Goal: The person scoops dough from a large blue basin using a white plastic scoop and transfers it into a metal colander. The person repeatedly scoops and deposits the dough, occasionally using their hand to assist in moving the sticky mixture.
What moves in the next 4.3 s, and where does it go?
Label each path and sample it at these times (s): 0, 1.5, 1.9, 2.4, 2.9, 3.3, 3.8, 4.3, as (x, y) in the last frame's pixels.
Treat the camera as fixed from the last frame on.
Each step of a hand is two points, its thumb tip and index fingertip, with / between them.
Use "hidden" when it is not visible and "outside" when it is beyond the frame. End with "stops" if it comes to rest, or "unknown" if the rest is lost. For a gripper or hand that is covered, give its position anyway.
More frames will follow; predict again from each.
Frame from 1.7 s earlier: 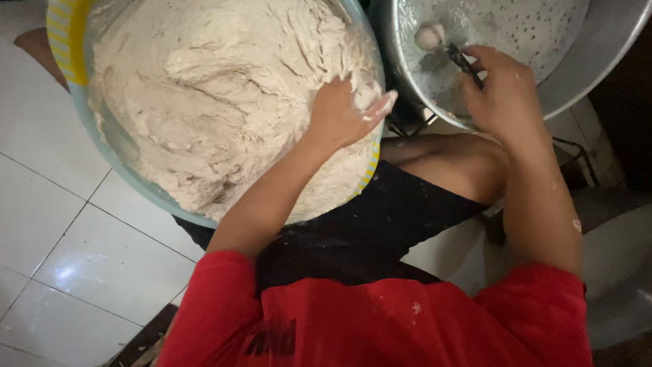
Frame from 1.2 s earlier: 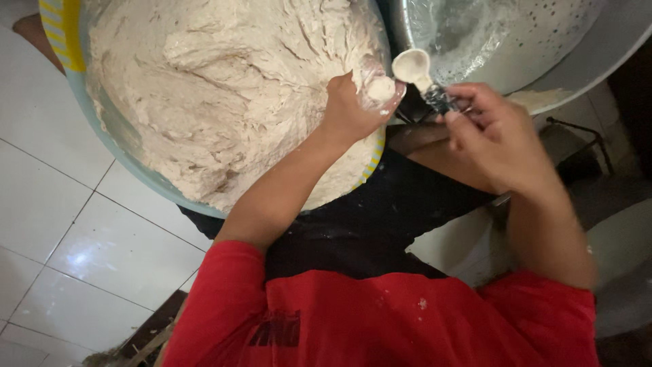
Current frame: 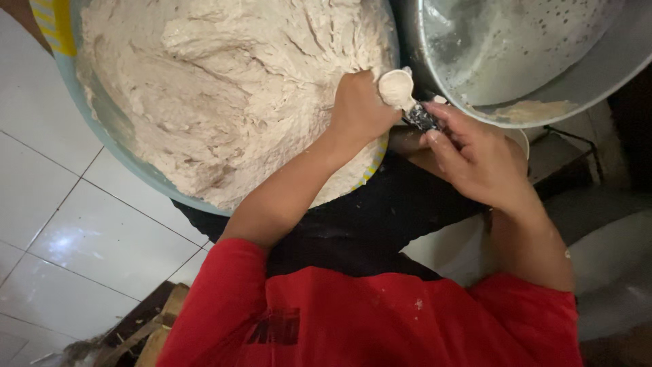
white plastic scoop with black handle: (412, 107) (477, 38) (511, 35) (416, 98) (483, 55) (420, 97) (479, 53) (412, 104)
left hand: (402, 98)/(386, 87) (390, 82)/(358, 65) (400, 68)/(387, 68) (405, 89)/(390, 79) (410, 75)/(388, 71) (410, 86)/(398, 78) (411, 91)/(387, 84) (402, 96)/(380, 88)
right hand: (432, 135)/(424, 103) (486, 66)/(494, 36) (503, 70)/(524, 48) (433, 126)/(429, 93) (492, 76)/(502, 47) (436, 124)/(440, 90) (488, 76)/(497, 51) (429, 132)/(430, 100)

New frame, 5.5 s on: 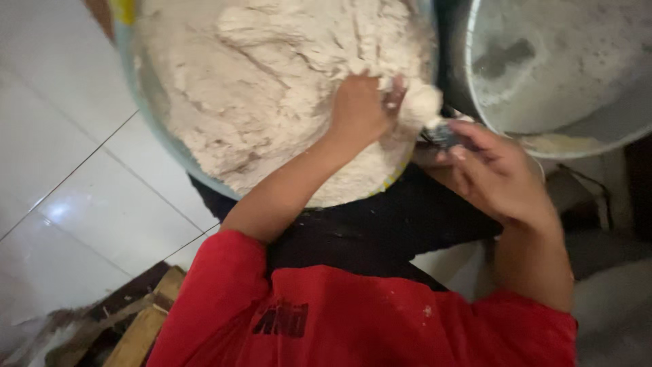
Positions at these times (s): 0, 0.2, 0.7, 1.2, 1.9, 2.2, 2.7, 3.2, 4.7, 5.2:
white plastic scoop with black handle: (432, 122) (501, 82) (532, 73) (536, 80) (456, 102) (492, 89) (473, 91) (505, 81) (462, 99) (510, 75)
left hand: (397, 92)/(380, 97) (273, 78)/(252, 80) unknown
right hand: (461, 149)/(450, 122) (497, 118)/(506, 89) (537, 106)/(551, 82) (545, 107)/(552, 96) (470, 130)/(473, 98) (500, 119)/(503, 87) (492, 123)/(497, 90) (510, 119)/(518, 82) (482, 128)/(489, 95) (509, 114)/(515, 80)

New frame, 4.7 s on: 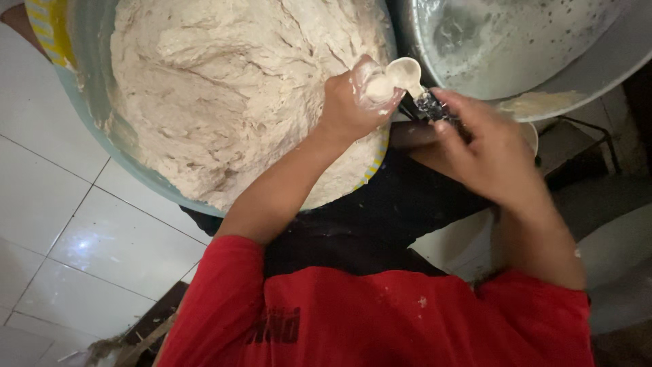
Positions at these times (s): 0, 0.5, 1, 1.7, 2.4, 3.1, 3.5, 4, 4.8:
white plastic scoop with black handle: (420, 96) (468, 60) (402, 103) (507, 40) (467, 54) (446, 71) (448, 67) (437, 81) (407, 98)
left hand: (403, 86)/(383, 77) (397, 93)/(365, 81) (391, 96)/(375, 78) (382, 164)/(355, 115) (394, 65)/(379, 59) (399, 81)/(373, 56) (401, 70)/(375, 53) (402, 85)/(375, 67) (396, 92)/(384, 56)
right hand: (445, 122)/(446, 87) (474, 100)/(473, 64) (423, 130)/(422, 100) (506, 55)/(511, 34) (482, 83)/(480, 62) (462, 108)/(462, 72) (470, 101)/(470, 67) (454, 116)/(452, 78) (427, 128)/(418, 97)

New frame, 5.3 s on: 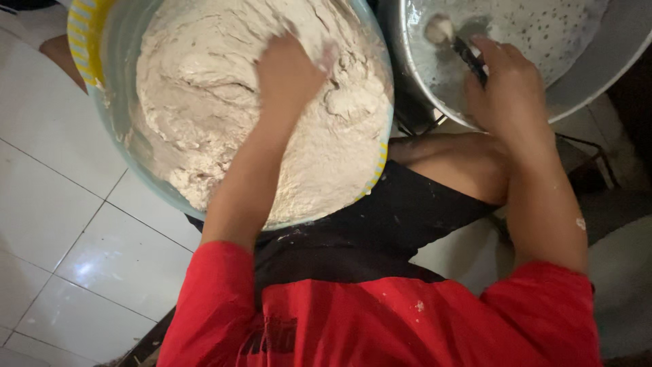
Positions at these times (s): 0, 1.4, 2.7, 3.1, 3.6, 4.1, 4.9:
white plastic scoop with black handle: (457, 46) (461, 73) (401, 109) (451, 65) (388, 110) (468, 48) (477, 43)
left hand: (335, 51)/(292, 36) (398, 80)/(376, 76) (392, 103)/(381, 82) (387, 93)/(366, 88) (382, 101)/(371, 81) (210, 111)/(201, 99) (385, 82)/(376, 76)
right hand: (472, 74)/(475, 43) (477, 102)/(475, 74) (420, 137)/(409, 109) (465, 87)/(467, 57) (410, 134)/(400, 107) (475, 75)/(480, 50) (477, 79)/(481, 59)

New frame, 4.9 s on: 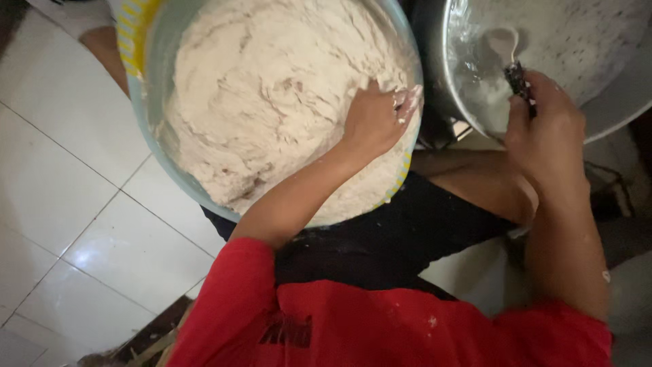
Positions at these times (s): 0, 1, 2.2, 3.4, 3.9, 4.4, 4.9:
white plastic scoop with black handle: (512, 69) (508, 79) (438, 116) (461, 104) (480, 86) (434, 114) (501, 67)
left hand: (413, 100)/(403, 93) (421, 97)/(397, 92) (420, 109)/(403, 99) (433, 97)/(415, 90) (419, 105)/(394, 90) (422, 106)/(406, 93) (412, 113)/(400, 100)
right hand: (509, 106)/(515, 86) (510, 107)/(515, 81) (455, 147)/(458, 111) (483, 130)/(485, 107) (491, 120)/(491, 94) (456, 141)/(455, 111) (503, 95)/(517, 67)

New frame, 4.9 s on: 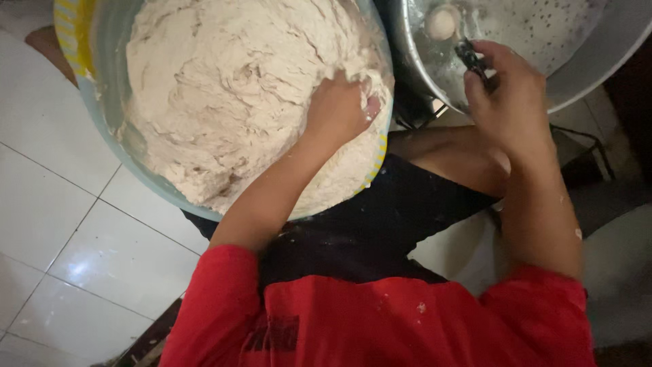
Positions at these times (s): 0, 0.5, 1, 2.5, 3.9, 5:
white plastic scoop with black handle: (463, 47) (343, 120) (401, 98) (410, 99) (444, 65) (464, 58)
left hand: (380, 101)/(367, 89) (369, 79)/(359, 87) (374, 89)/(357, 88) (391, 93)/(371, 68) (376, 100)/(351, 80) (379, 95)/(363, 81)
right hand: (468, 76)/(479, 45) (352, 145)/(353, 122) (402, 134)/(404, 102) (428, 128)/(430, 102) (457, 92)/(462, 62) (468, 88)/(472, 60)

